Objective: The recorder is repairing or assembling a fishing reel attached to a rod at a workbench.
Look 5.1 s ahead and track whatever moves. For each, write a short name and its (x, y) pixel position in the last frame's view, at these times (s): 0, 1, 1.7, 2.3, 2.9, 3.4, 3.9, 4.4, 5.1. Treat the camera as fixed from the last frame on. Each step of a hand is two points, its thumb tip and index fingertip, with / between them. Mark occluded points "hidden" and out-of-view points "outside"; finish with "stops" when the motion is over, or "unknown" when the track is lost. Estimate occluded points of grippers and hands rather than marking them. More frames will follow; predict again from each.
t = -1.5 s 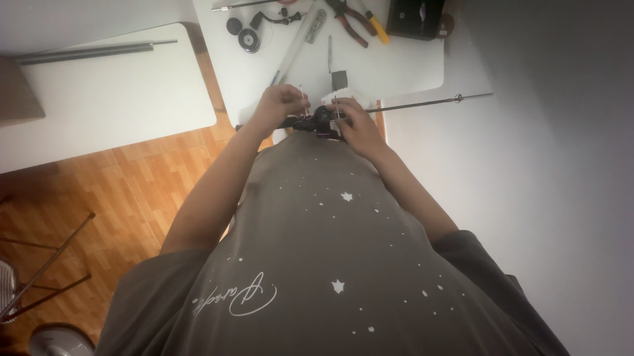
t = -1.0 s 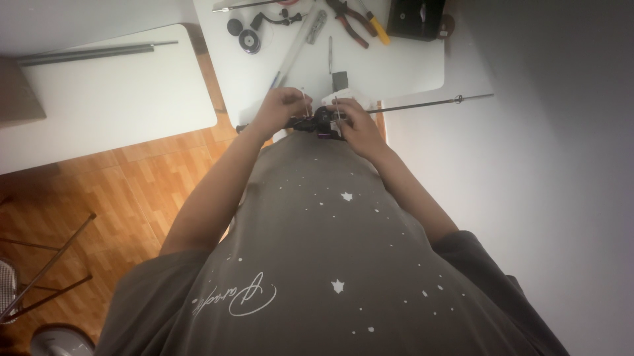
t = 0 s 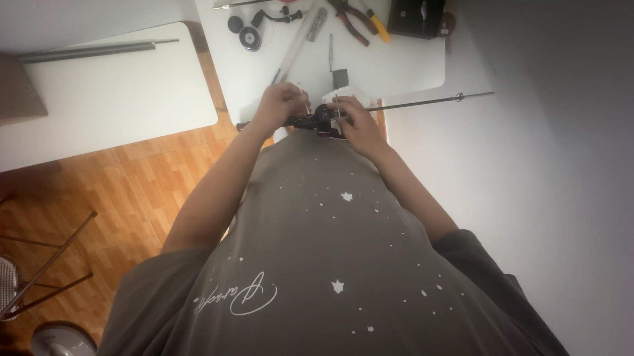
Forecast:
black and purple fishing reel on a rod: (323, 120) (323, 120) (324, 120) (325, 120) (324, 120) (324, 120) (328, 118) (324, 106) (323, 104)
left hand: (304, 97)/(306, 98) (303, 99)/(303, 100) (305, 102)/(302, 102) (304, 100)/(306, 99) (304, 103)/(304, 100) (306, 103)/(307, 99) (310, 106)/(312, 98) (315, 131)/(316, 108) (312, 105)/(311, 100)
right hand: (339, 121)/(329, 107) (339, 122)/(328, 108) (339, 122)/(329, 108) (340, 122)/(329, 107) (338, 121)/(328, 107) (339, 123)/(328, 108) (347, 116)/(341, 103) (319, 133)/(323, 126) (320, 135)/(319, 132)

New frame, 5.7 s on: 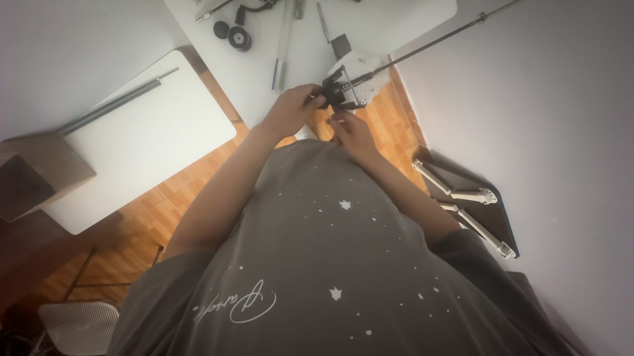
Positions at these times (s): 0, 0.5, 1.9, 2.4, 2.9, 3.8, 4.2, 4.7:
left hand: (322, 99)/(323, 94) (322, 100)/(322, 95) (324, 102)/(324, 95) (326, 103)/(327, 95) (325, 101)/(326, 93) (323, 100)/(326, 91) (318, 112)/(316, 105) (310, 101)/(310, 94)
right hand: (333, 121)/(331, 120) (334, 121)/(332, 120) (336, 121)/(332, 122) (337, 121)/(333, 122) (339, 118)/(335, 118) (332, 128)/(329, 134) (331, 124)/(330, 132) (330, 127)/(320, 125)

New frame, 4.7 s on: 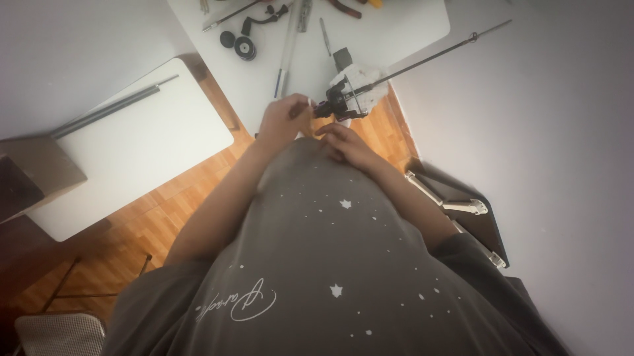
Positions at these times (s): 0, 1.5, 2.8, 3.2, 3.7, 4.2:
black and purple fishing reel on a rod: (335, 103) (335, 103) (365, 109) stops
white cotton swab: (311, 105) (320, 106) hidden (336, 125) hidden hidden
left hand: (310, 110)/(310, 104) (314, 109)/(315, 108) (333, 126)/(336, 129) (335, 130)/(336, 133) (338, 130)/(337, 133) (342, 128)/(342, 125)
right hand: (328, 136)/(319, 134) (331, 138)/(322, 133) (379, 90)/(371, 87) (379, 87)/(371, 84) (380, 84)/(372, 80) (378, 84)/(368, 87)

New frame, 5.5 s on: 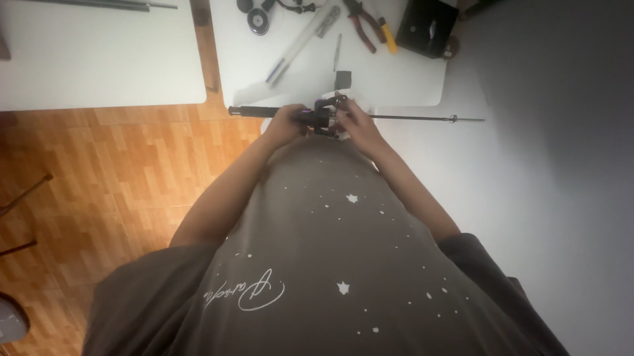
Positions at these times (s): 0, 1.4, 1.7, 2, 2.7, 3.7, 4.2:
left hand: (306, 127)/(310, 121) (305, 124)/(300, 124) (296, 124)/(293, 124) (299, 127)/(298, 128) (295, 122)/(298, 121) (244, 123)/(243, 125) (233, 116)/(232, 114)
right hand: (339, 113)/(335, 98) (340, 113)/(338, 96) (342, 113)/(339, 96) (343, 110)/(341, 95) (347, 111)/(343, 95) (347, 110)/(342, 96) (351, 105)/(347, 91)

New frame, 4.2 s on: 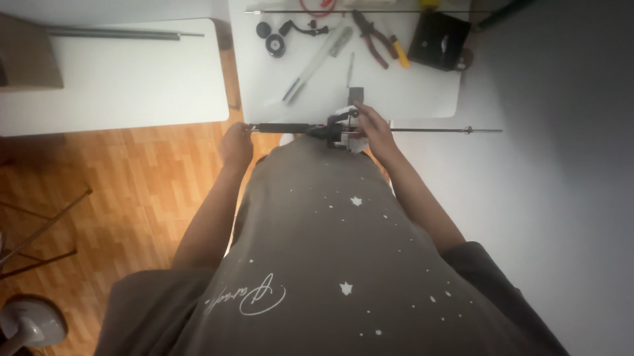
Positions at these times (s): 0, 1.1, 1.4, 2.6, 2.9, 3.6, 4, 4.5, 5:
black and purple fishing reel on a rod: (334, 132) (362, 124) (370, 119) (373, 109) (372, 111) (368, 116) stops
left hand: (247, 130)/(247, 128) (353, 120)/(349, 106) (363, 121)/(360, 108) (369, 127)/(357, 87) (365, 120)/(354, 90) (358, 132)/(342, 97) (358, 126)/(340, 98) (357, 122)/(348, 106) (360, 122)/(351, 108)
right hand: (360, 116)/(356, 103) (413, 87)/(406, 87) (422, 70)/(415, 66) (429, 75)/(430, 67) (450, 68)/(451, 61) (452, 70)/(453, 65) (469, 65)/(469, 57) (480, 45)/(494, 27) (465, 45)/(469, 41)

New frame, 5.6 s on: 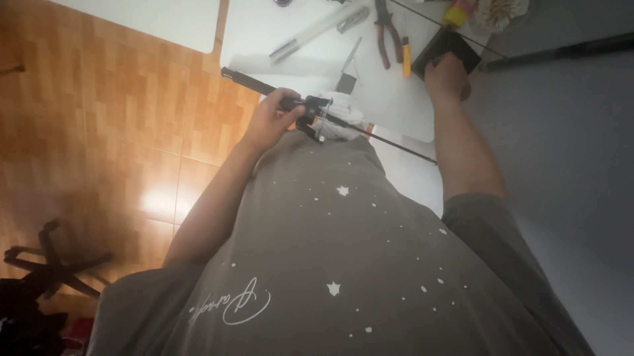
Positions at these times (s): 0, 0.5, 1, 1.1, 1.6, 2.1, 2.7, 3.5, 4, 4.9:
black and purple fishing reel on a rod: (309, 115) (312, 114) (316, 115) (316, 114) (320, 117) (320, 113) (323, 112) (323, 113) (321, 110) (316, 110)
small metal washer: hidden hidden hidden hidden hidden hidden hidden hidden (397, 98) (349, 122)
left hand: (301, 110)/(297, 99) (305, 110)/(301, 98) (308, 110)/(304, 99) (309, 110)/(305, 98) (313, 111)/(309, 100) (314, 111)/(311, 100) (315, 111)/(314, 99) (314, 112)/(314, 100) (314, 111)/(312, 97) (308, 112)/(306, 95)
right hand: (429, 63)/(439, 62) (429, 66)/(436, 73) (432, 64)/(440, 69) (431, 64)/(436, 70) (433, 62)/(441, 63) (443, 55)/(444, 53) (436, 63)/(445, 57) (432, 64)/(440, 58) (399, 90)/(402, 91) (342, 127)/(350, 128)

